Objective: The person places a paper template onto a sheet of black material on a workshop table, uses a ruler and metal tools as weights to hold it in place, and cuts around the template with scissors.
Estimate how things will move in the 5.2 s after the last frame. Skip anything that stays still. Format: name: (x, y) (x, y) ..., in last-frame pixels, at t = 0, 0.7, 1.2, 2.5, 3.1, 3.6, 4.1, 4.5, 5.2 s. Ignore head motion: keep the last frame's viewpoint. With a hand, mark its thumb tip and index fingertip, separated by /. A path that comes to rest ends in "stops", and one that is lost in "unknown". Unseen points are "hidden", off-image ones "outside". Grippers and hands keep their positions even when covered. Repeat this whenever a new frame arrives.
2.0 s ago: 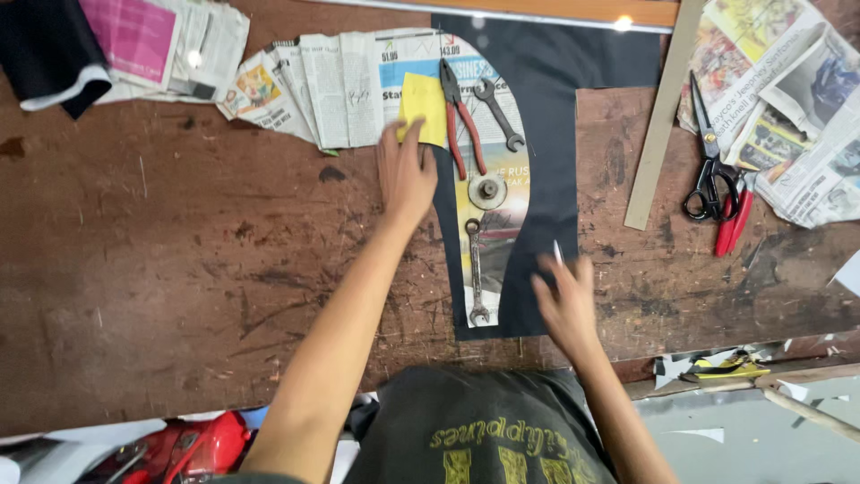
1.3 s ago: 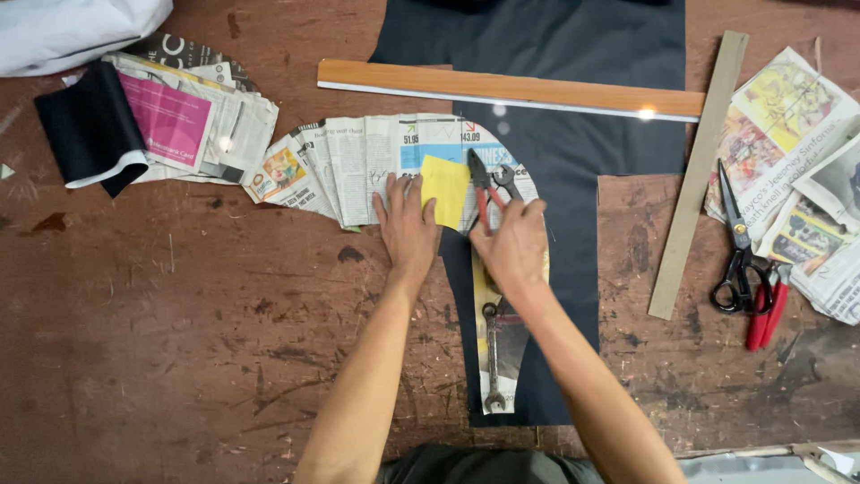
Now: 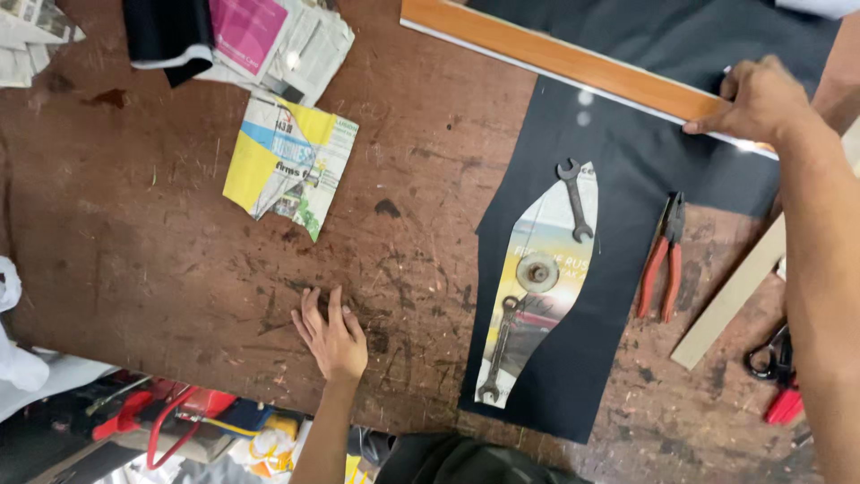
long orange wooden straightedge: (591, 73) (808, 87) (645, 74) (484, 267) (503, 271) (510, 285) (517, 291) (522, 268) (507, 265)
white marking crayon: (727, 70) hidden hidden (464, 436) (460, 445) (465, 443) (469, 447) (472, 444) (464, 445)
left hand: (345, 309)/(337, 288) (341, 317)/(331, 295) (318, 318)/(303, 294) (484, 248)/(470, 208) (497, 167)/(502, 129) (494, 174)/(505, 146) (500, 176)/(507, 145) (500, 172)/(506, 139) (496, 170)/(503, 134)
right hand: (694, 126)/(732, 98) outside (651, 29)/(661, 15) (416, 434)/(458, 428) (415, 439)/(457, 434) (420, 443)/(462, 435) stops

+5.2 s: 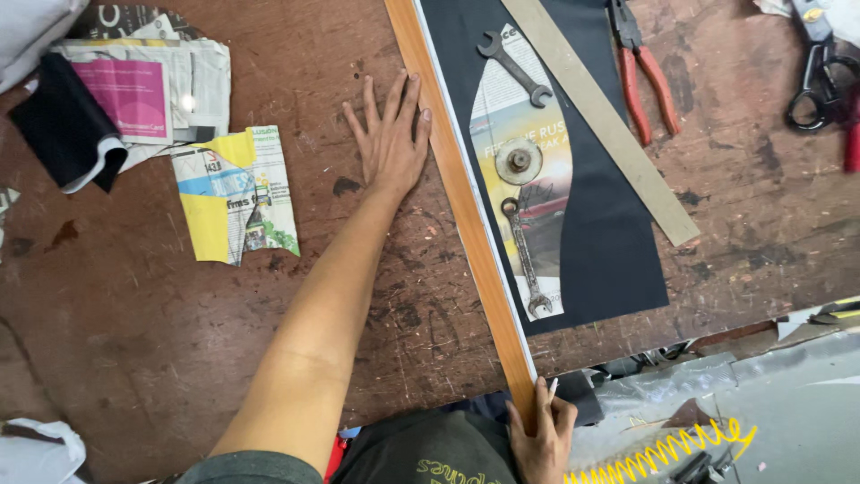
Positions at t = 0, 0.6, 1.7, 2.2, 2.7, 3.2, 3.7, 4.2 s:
long orange wooden straightedge: (461, 191) (466, 204) (469, 205) (470, 207) (474, 209) (465, 210) stops
white marking crayon: (552, 390) (552, 394) (551, 397) (553, 395) (556, 393) (559, 334) (514, 294) (491, 206)
left hand: (428, 110)/(415, 72) (431, 121)/(420, 84) (431, 124)/(419, 86) (436, 125)/(423, 86) (457, 158)/(426, 88) (453, 185)/(422, 88) stops
right hand: (511, 405)/(545, 378) (511, 412)/(544, 384) (511, 413)/(543, 384) (512, 416)/(545, 386) (517, 413)/(547, 386) (548, 361)/(545, 326) (522, 309)/(524, 299) (501, 222)/(500, 212)

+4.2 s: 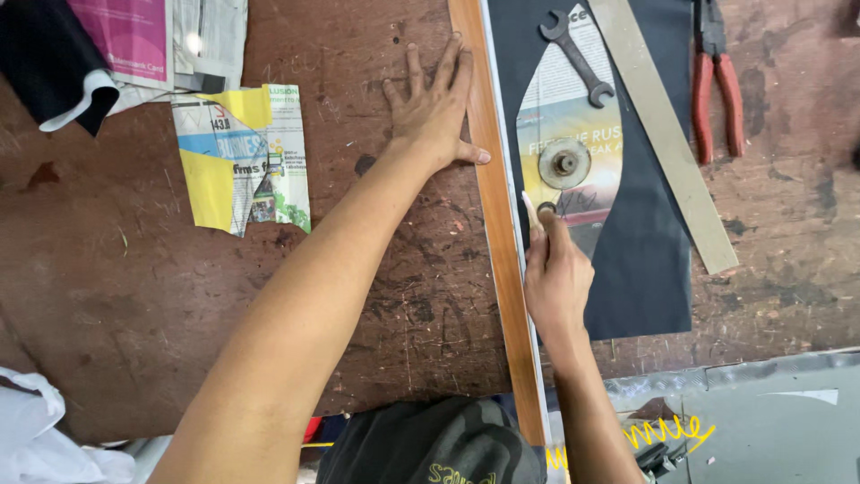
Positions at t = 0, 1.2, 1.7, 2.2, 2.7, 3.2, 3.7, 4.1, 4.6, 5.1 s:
long orange wooden straightedge: (496, 198) (489, 182) (498, 211) (496, 201) (439, 186) (398, 158) (387, 210) stops
white marking crayon: (529, 207) outside (529, 249) (574, 394) (504, 364) (605, 318) (830, 197) (818, 208) stops
left hand: (484, 170)/(462, 47) (478, 163)/(459, 43) (488, 179)/(466, 57) (488, 175)/(473, 59) (432, 184)/(396, 118) (413, 237)/(399, 192) (496, 307)/(494, 282) (500, 314)/(509, 289) (501, 328)/(501, 310) (524, 370)/(523, 352)
right hand: (539, 228)/(539, 214) outside (551, 272)/(538, 250) (588, 422)/(588, 409) (512, 392)/(504, 383) (606, 356)/(612, 352) (859, 230)/outside outside outside outside

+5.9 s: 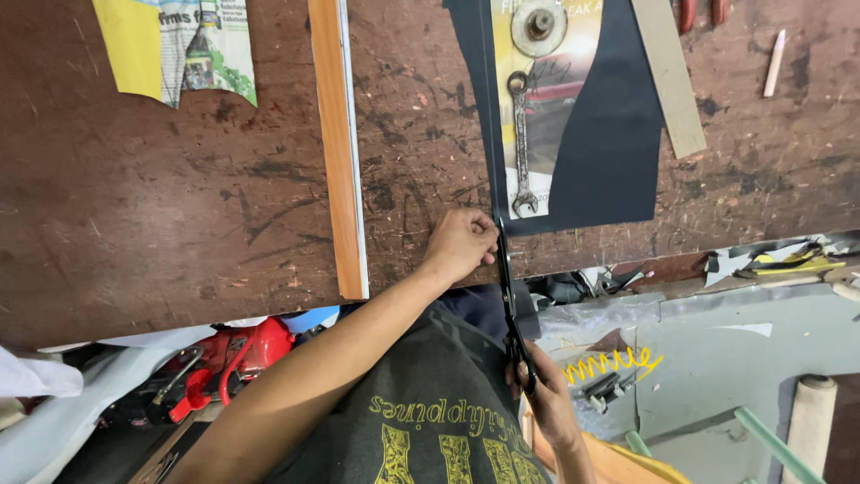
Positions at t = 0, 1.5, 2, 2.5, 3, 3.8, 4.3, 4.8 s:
large black scissors: (509, 307) (513, 279) (511, 270) (507, 250) (509, 215) (508, 151) (506, 116) (503, 72)
thin strip of black material: hidden hidden hidden hidden (487, 164) (480, 120) (476, 88) (472, 68)
left hand: (497, 231)/(494, 238) (497, 230)/(494, 235) (492, 232)/(489, 236) (487, 230)/(483, 234) (486, 229)/(483, 234) (475, 231)/(472, 233) (466, 228)/(465, 229) (459, 223)/(455, 222)
right hand: (517, 365)/(506, 344) (516, 346)/(506, 327) (515, 331)/(505, 311) (514, 303)/(502, 286) (512, 278)/(500, 263) (513, 231)/(501, 220) (512, 200)/(499, 190) (509, 164)/(496, 158)

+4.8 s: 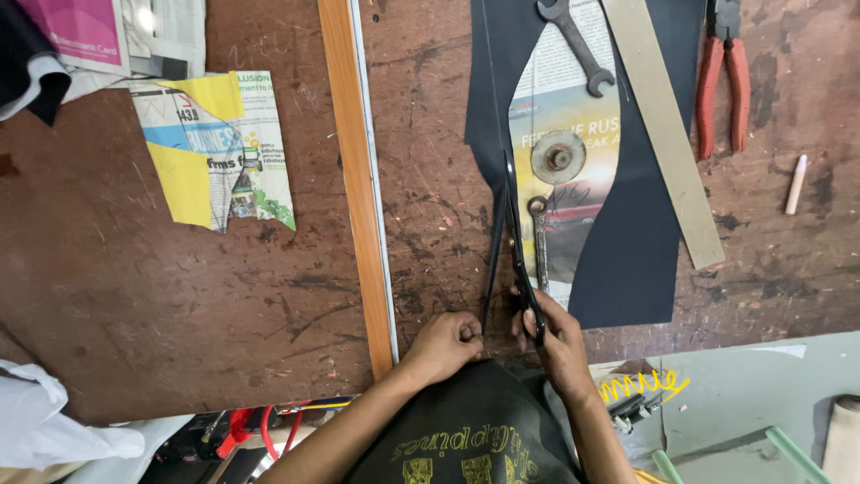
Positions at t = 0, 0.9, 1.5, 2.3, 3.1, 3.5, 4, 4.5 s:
large black scissors: (519, 249) (508, 192) (500, 146) (490, 86) (482, 31) (476, 10) outside outside
thin strip of black material: (493, 188) (480, 165) (474, 154) (469, 135) (464, 137) (462, 141) stops
left hand: (478, 345)/(474, 341) (476, 347)/(469, 345) (474, 343)/(466, 339) (470, 334)/(464, 334) (465, 340)/(460, 334) (463, 342)/(459, 337) stops
right hand: (524, 316)/(513, 294) (517, 261)/(506, 245) (512, 218)/(500, 204) (506, 161)/(492, 152) (494, 108)/(481, 105) (490, 86)/(477, 85) (481, 60)/(470, 61) (478, 34)/(465, 36)

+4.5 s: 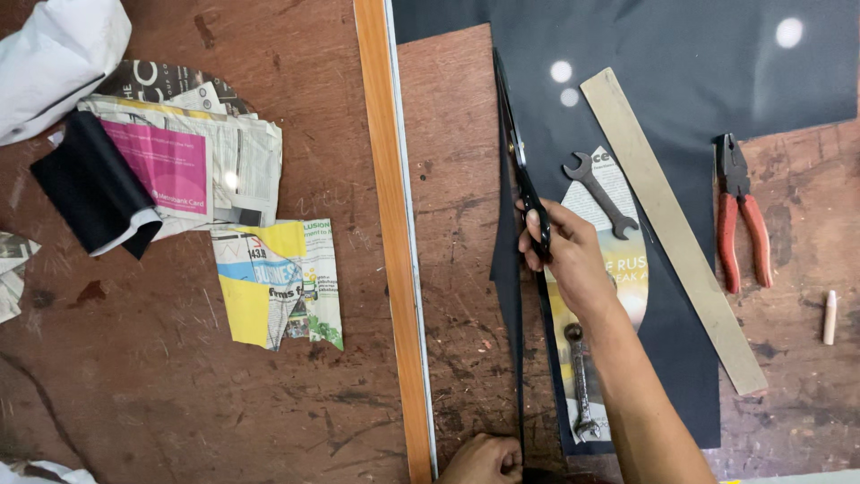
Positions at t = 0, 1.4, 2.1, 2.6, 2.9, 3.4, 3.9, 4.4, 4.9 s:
short beige ruler: (673, 230) (673, 230) (673, 230) (723, 290) (769, 364) stops
large black scissors: (519, 159) (534, 293) outside stops
folding newspaper template with yellow and blue patches: (278, 282) (278, 282) (278, 282) (278, 282) (278, 282) (286, 280) (490, 195) (488, 131) (496, 145)
thin strip of black material: (507, 276) (414, 356) (437, 383) (432, 437) (298, 459) (265, 460) stops
left hand: (515, 477)/(512, 469) outside/(342, 474) (524, 380)/(512, 349) (406, 475)/(406, 451) (302, 451)/(272, 424) (324, 306)/(314, 296) (548, 232)/(527, 199) (524, 211)/(496, 160) (473, 207)/(421, 154)
right hand: (529, 214)/(515, 209) (565, 355)/(551, 346) outside (750, 351)/(761, 320) (657, 390)/(652, 364) (615, 442)/(610, 424) (625, 284)/(628, 254) (632, 234)/(644, 189) (588, 209)/(602, 169)

